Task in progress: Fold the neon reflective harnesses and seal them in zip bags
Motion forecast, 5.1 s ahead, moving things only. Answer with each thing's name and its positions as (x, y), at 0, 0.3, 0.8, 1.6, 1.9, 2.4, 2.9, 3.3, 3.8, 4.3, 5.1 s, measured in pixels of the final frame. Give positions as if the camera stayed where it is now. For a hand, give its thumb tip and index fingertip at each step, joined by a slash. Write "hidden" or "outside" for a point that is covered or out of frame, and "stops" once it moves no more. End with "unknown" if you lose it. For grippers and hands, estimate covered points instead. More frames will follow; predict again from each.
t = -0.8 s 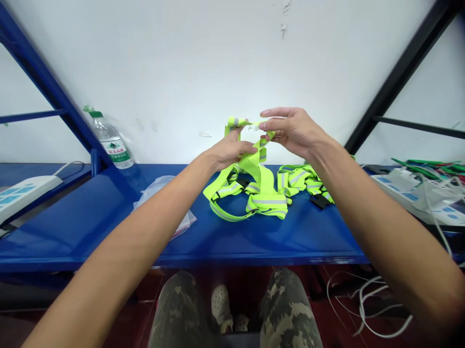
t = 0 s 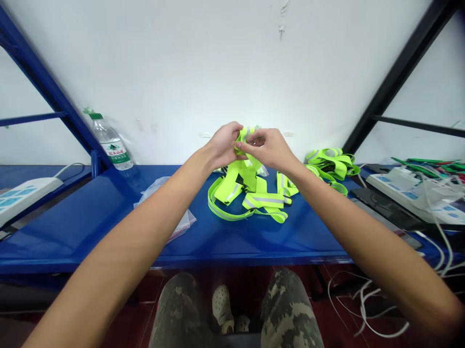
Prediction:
neon yellow reflective harness: (248, 182) (248, 180) (274, 151) (257, 168) (244, 163) (239, 172) (245, 167) (239, 165) (254, 179) (253, 187) (250, 182)
right hand: (238, 149)/(246, 146) (257, 128)/(261, 121) (307, 102)/(320, 51) (254, 134)/(242, 110) (262, 132)/(259, 120) (259, 164)/(259, 165) (297, 123)/(294, 126) (270, 142)/(275, 140) (297, 116)/(292, 126) (260, 149)/(262, 151) (268, 123)/(258, 133)

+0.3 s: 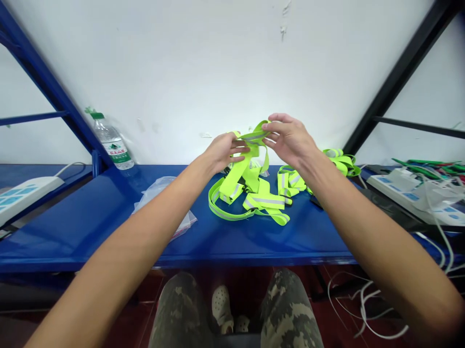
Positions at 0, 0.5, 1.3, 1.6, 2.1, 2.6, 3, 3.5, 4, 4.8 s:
neon yellow reflective harness: (248, 180) (275, 151) (258, 168) (245, 163) (240, 171) (246, 167) (240, 164) (255, 179) (254, 187) (250, 182)
left hand: (245, 136)/(247, 135) (224, 139)/(217, 128) (265, 140)/(270, 138) (236, 103)/(247, 116) (225, 111)/(233, 123) (208, 133)/(198, 141) (217, 115)/(216, 119) (242, 141)/(238, 149) (220, 196)/(216, 186) (261, 178)/(259, 170)
right hand: (258, 128)/(262, 121) (308, 102)/(321, 51) (255, 134)/(243, 110) (263, 132)/(260, 120) (260, 164)/(260, 165) (298, 124)/(295, 126) (270, 142)/(275, 140) (298, 116)/(293, 126) (261, 149)/(263, 151) (269, 123)/(259, 133)

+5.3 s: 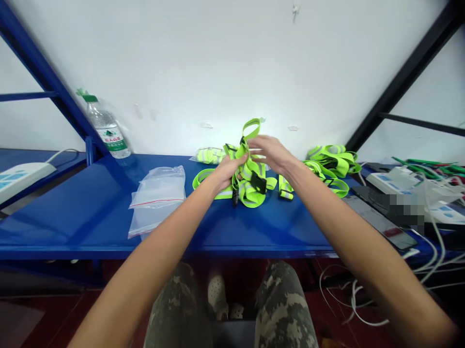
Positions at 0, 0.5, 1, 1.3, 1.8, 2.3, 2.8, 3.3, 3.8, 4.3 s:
neon yellow reflective harness: (246, 174) (234, 177) (239, 175) (244, 173) (246, 171) (239, 174) stops
left hand: (254, 155)/(251, 158) (237, 151)/(232, 158) (240, 158)/(240, 165) (251, 206)/(251, 174) (237, 157)/(235, 152) (216, 151)/(216, 151) (212, 152)/(212, 151) (211, 151)/(211, 151) (214, 151)/(212, 151) (220, 153)/(214, 153)
right hand: (246, 141)/(247, 142) (234, 181)/(233, 161) (248, 169)/(255, 162) (269, 155)/(276, 155) (272, 152)/(284, 148) (251, 167)/(254, 152) (247, 172)/(252, 163) (244, 175)/(252, 166) stops

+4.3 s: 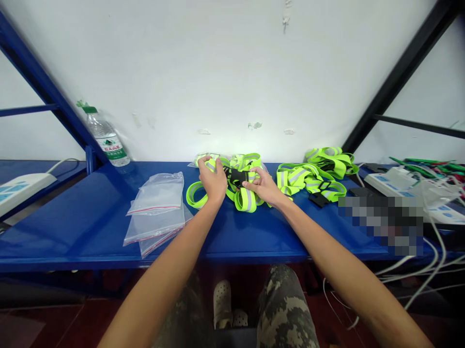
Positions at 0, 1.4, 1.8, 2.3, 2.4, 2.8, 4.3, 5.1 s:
neon yellow reflective harness: (237, 181) (240, 179) (239, 175) (251, 165) (250, 166) (252, 164) (242, 174) (239, 163)
left hand: (217, 159)/(212, 160) (236, 158)/(244, 142) (202, 120)/(199, 109) (194, 114)/(192, 111) (189, 117)/(185, 111) (193, 131)/(195, 126) (211, 161)/(218, 152) (213, 150)/(212, 152)
right hand: (239, 183)/(249, 174) (245, 175)/(251, 165) (275, 164)/(276, 165) (308, 146)/(310, 137) (318, 146)/(321, 138) (334, 135)/(337, 125) (268, 164)/(266, 168) (300, 151)/(290, 152)

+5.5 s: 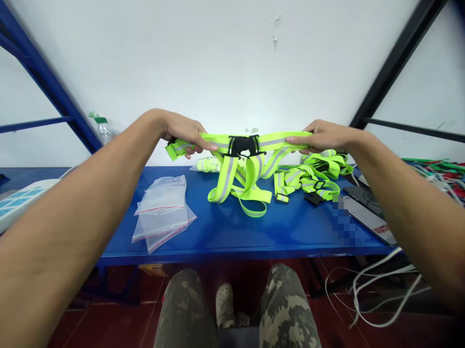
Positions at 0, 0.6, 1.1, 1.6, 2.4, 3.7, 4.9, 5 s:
neon yellow reflective harness: (241, 164) (244, 145) (247, 182) (245, 183) stops
left hand: (215, 154)/(204, 154) (223, 146)/(208, 146) (240, 221)/(241, 188) (241, 203)/(244, 194) (208, 201)/(208, 192) (239, 197)/(243, 187) (244, 206)/(248, 196) (244, 206)/(249, 196)
right hand: (284, 145)/(296, 155) (297, 138)/(289, 138) (277, 206)/(261, 190) (250, 207)/(243, 200) (241, 203)/(233, 200) (245, 198)/(243, 195) (257, 211)/(256, 200) (261, 213)/(266, 204)

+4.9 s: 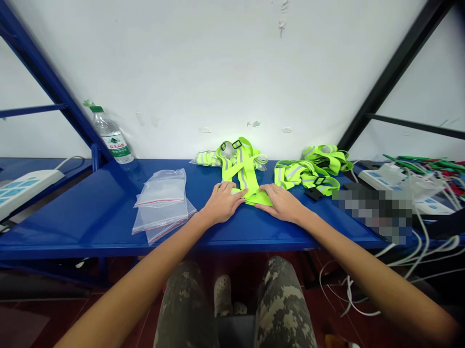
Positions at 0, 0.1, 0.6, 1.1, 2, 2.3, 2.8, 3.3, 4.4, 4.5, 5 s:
left hand: (244, 200)/(248, 190) (244, 200)/(249, 191) (243, 200)/(252, 191) (246, 202)/(253, 194) (235, 196)/(237, 187) (235, 200)/(233, 192) (240, 199)/(241, 188) (247, 207)/(247, 195) (251, 207)/(248, 193) (252, 207)/(249, 193) (250, 196)/(247, 192)
right hand: (257, 206)/(256, 194) (261, 207)/(266, 199) (279, 211)/(281, 203) (273, 181)/(277, 171) (242, 198)/(230, 191) (253, 200)/(241, 193) (252, 196)/(251, 186) (244, 196)/(241, 189) (258, 204)/(247, 196) (259, 202)/(247, 195) (254, 196)/(248, 188)

